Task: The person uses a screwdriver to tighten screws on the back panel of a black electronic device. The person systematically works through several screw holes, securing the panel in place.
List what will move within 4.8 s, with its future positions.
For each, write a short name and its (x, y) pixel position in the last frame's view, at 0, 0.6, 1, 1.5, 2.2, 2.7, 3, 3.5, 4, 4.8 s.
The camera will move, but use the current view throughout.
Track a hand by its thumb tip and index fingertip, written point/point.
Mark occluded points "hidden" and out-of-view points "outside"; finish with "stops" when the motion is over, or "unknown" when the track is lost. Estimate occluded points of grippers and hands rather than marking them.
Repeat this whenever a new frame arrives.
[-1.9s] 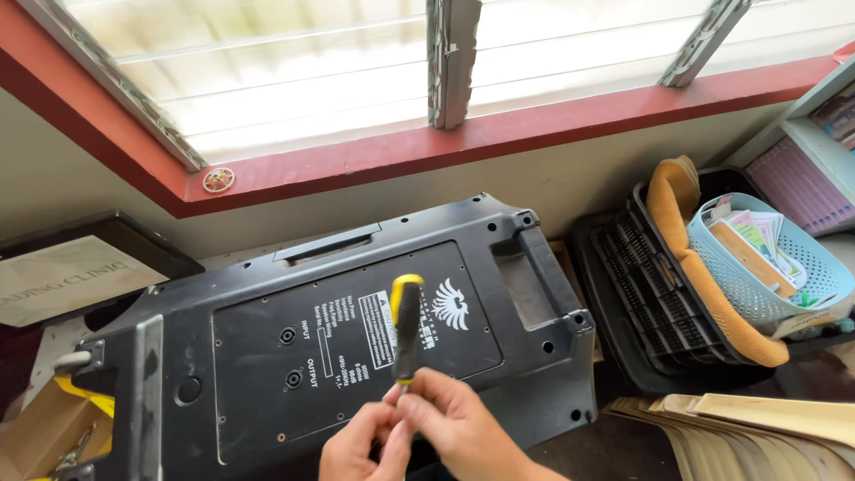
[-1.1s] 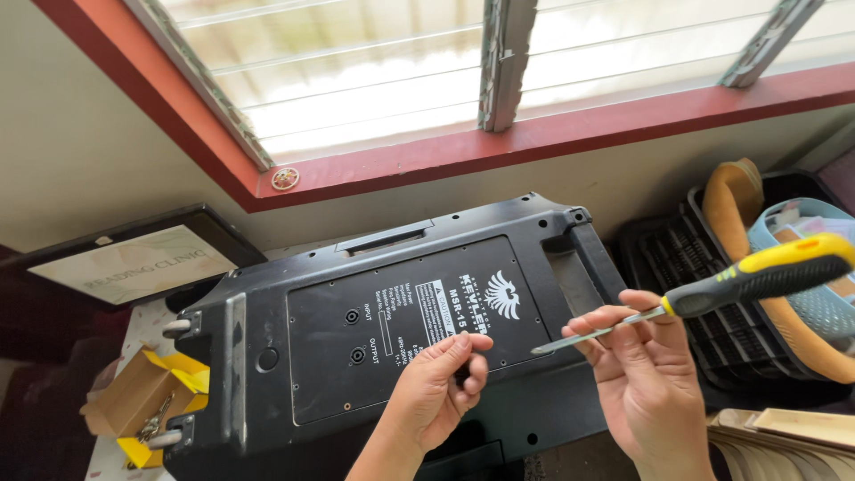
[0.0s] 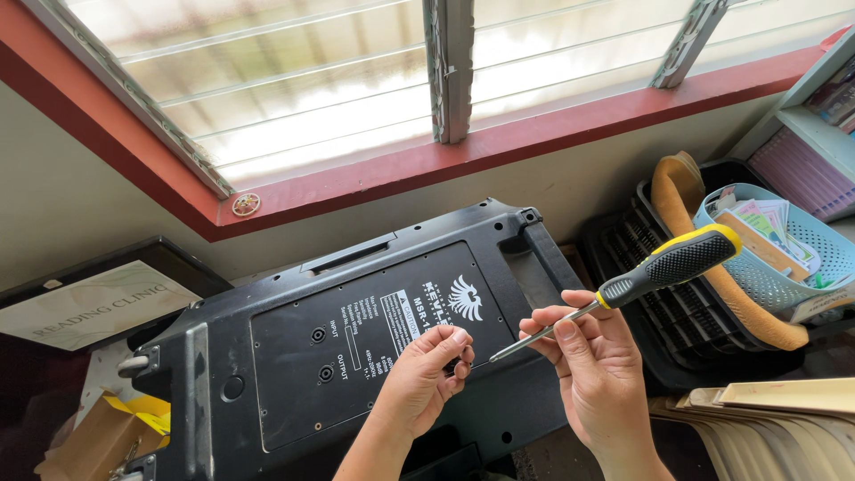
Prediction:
yellow and black screwdriver: (620, 290) (587, 267) (596, 263) (588, 244) (523, 250) (522, 270) (524, 270) (512, 278) (493, 284) (525, 250)
left hand: (469, 334)/(465, 345) (479, 341)/(483, 334) (499, 348)/(496, 339) (515, 337)/(513, 327) (491, 322)/(507, 309) (505, 324)/(508, 301) (509, 312)/(514, 303) (515, 320)/(506, 296) (506, 314)/(503, 319) (507, 315)/(504, 326)
right hand: (563, 326)/(564, 302) (539, 304)/(540, 281) (549, 302)/(549, 276) (546, 292)/(543, 268) (515, 284)/(505, 264) (502, 298)/(514, 291) (516, 292)/(504, 287) (505, 295)/(518, 296) (497, 300)/(501, 294) (506, 269)/(499, 213)

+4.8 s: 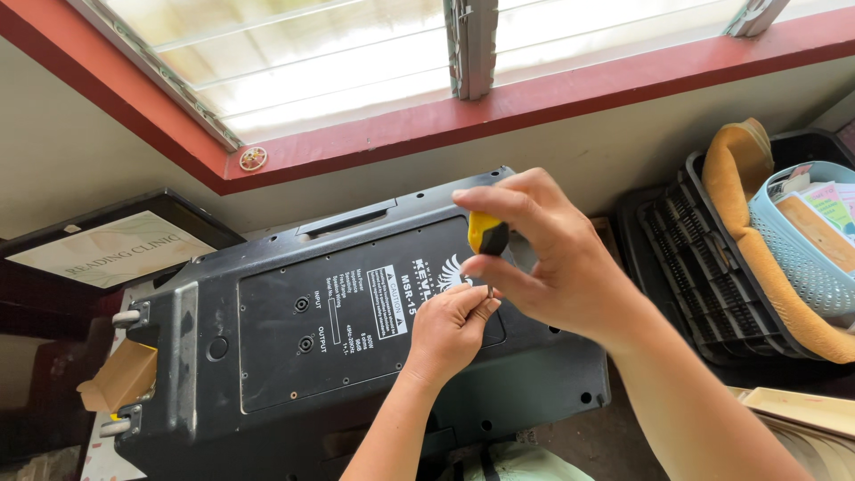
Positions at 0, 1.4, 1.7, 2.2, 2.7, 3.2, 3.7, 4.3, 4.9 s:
yellow and black screwdriver: (489, 247) (524, 248) (564, 260) (543, 271) (534, 254) (469, 160) (471, 159) (450, 177) (470, 169)
left hand: (494, 301)/(489, 312) (429, 339)/(430, 344) (440, 344)/(430, 348) (453, 348)/(457, 339) (466, 335)/(471, 329) (476, 235)/(478, 226) (472, 237)/(474, 232) (479, 231)/(480, 223) (483, 234)/(476, 231)
right hand: (466, 267)/(461, 201) (518, 269)/(577, 171) (557, 262)/(667, 180) (538, 280)/(661, 185) (520, 273)/(633, 169) (458, 171)/(488, 84) (462, 168)/(488, 84) (461, 173)/(469, 85) (460, 178)/(437, 94)

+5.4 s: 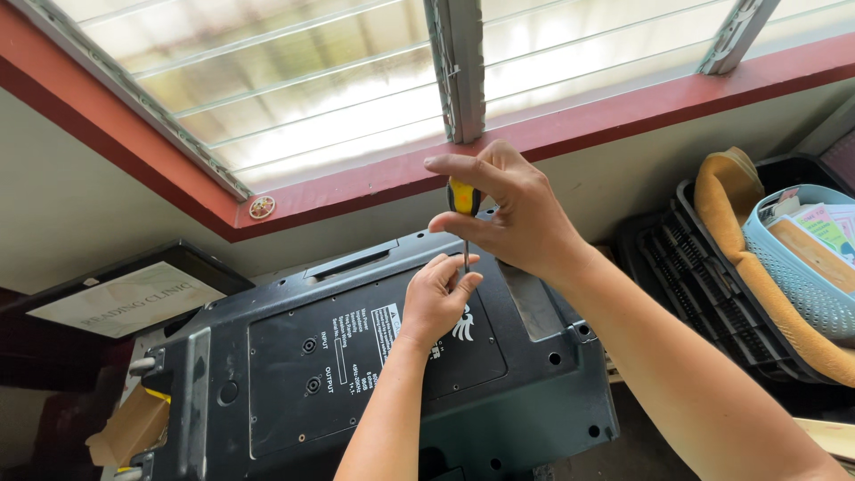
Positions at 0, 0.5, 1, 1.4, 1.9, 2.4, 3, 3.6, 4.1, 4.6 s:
yellow and black screwdriver: (465, 216) (452, 220) (453, 224) (456, 220) (454, 220) (453, 213) (464, 219) (465, 208) (417, 271) (382, 275)
left hand: (482, 274)/(478, 262) (471, 266)/(476, 267) (472, 267)/(467, 264) (467, 265)/(476, 266) (466, 263)/(476, 265) (436, 243)/(447, 236) (366, 317)/(390, 318) (394, 327)/(408, 319) (409, 346)/(411, 339) (410, 328)/(418, 325)
right hand: (439, 224)/(431, 164) (438, 218)/(420, 155) (446, 214)/(416, 159) (436, 214)/(425, 163) (451, 214)/(419, 155) (449, 214)/(430, 147) (465, 223)/(479, 147) (471, 199)/(506, 111) (426, 262)/(458, 178) (401, 290)/(416, 196)

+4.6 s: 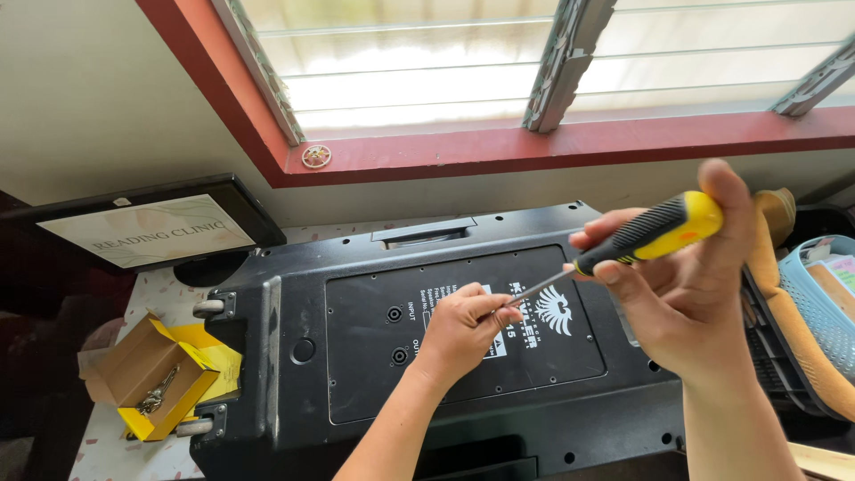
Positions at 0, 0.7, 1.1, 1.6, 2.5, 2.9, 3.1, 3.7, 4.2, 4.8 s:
yellow and black screwdriver: (601, 257) (598, 212) (615, 223) (603, 225) (563, 188) (556, 192) (552, 200) (554, 190) stops
left hand: (514, 311)/(520, 310) (532, 286)/(531, 282) (528, 289)/(531, 284) (529, 286)/(527, 283) (505, 267)/(518, 237) (504, 266)/(517, 235) (535, 247)/(523, 242) (538, 249)/(522, 227) (529, 241)/(535, 243) (528, 237)/(530, 241)
right hand: (606, 276)/(706, 180) (574, 237)/(678, 136) (612, 233)/(709, 135) (589, 244)/(681, 145) (550, 198)/(594, 117) (541, 202)/(582, 126) (515, 209)/(590, 122) (532, 182)/(598, 133) (528, 179)/(569, 107) (533, 183)/(564, 118)

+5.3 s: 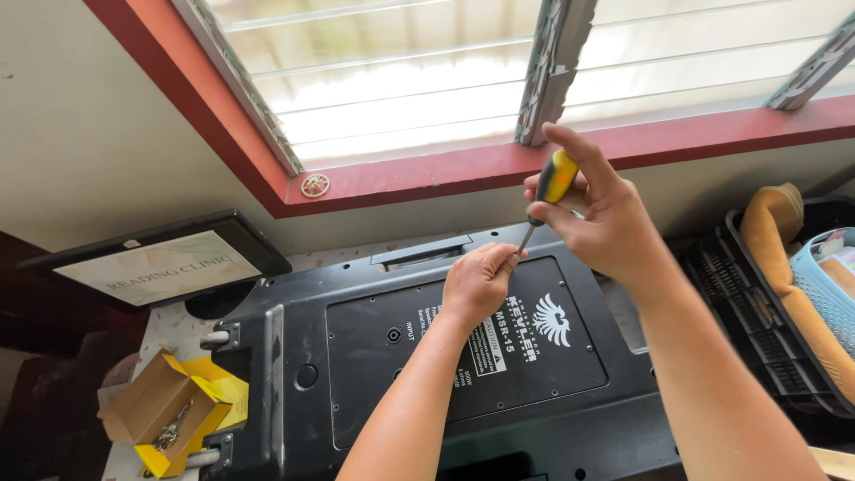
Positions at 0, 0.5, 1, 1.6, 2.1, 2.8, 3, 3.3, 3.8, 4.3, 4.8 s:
yellow and black screwdriver: (541, 208) (545, 203) (525, 207) (545, 209) (705, 302) (707, 338) (693, 336) (692, 333) (708, 333) (716, 334) (718, 335)
handful of small black screws: hidden hidden hidden (478, 314) (497, 359) hidden hidden hidden hidden hidden hidden
left hand: (518, 253)/(523, 254) (525, 260)/(517, 259) (515, 259)/(521, 262) (478, 304)/(496, 286) (502, 348)/(531, 332) (533, 360)/(550, 358) (518, 348)/(533, 342) (510, 356)/(531, 346) (544, 366)/(548, 361) (543, 361)/(541, 360) (550, 373)/(544, 367)
right hand: (532, 216)/(550, 124) (528, 208)/(557, 126) (512, 210)/(527, 134) (533, 215)/(581, 134) (695, 304)/(844, 233) (691, 340)/(835, 280) (679, 341)/(815, 280) (679, 338)/(814, 277) (692, 339)/(846, 281) (696, 336)/outside (698, 340)/outside

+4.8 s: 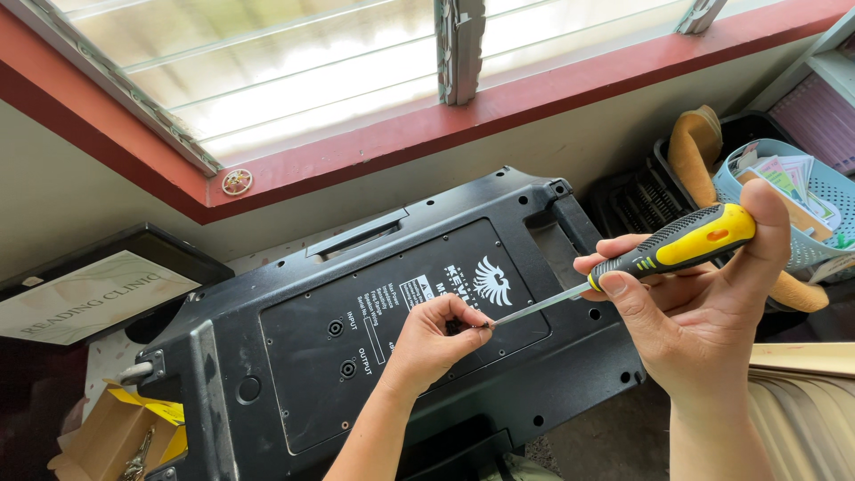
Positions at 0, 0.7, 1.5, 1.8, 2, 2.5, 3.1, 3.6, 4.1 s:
yellow and black screwdriver: (619, 270) (616, 267) (631, 275) (610, 281) (603, 280) (572, 297) (547, 305) (530, 315) (533, 315)
left hand: (490, 332)/(483, 327) (488, 335)/(478, 333) (486, 322)/(485, 315) (496, 331)/(493, 325) (496, 333)/(491, 327) (496, 336)/(495, 335) (477, 354)/(507, 347) (482, 358)/(505, 348) (518, 344)/(523, 337)
right hand: (605, 277)/(737, 194) (606, 264)/(730, 189) (619, 277)/(789, 202) (595, 288)/(749, 210) (590, 286)/(735, 209) (541, 314)/(653, 250) (528, 326)/(594, 247) (512, 339)/(556, 269) (528, 342)/(575, 254)

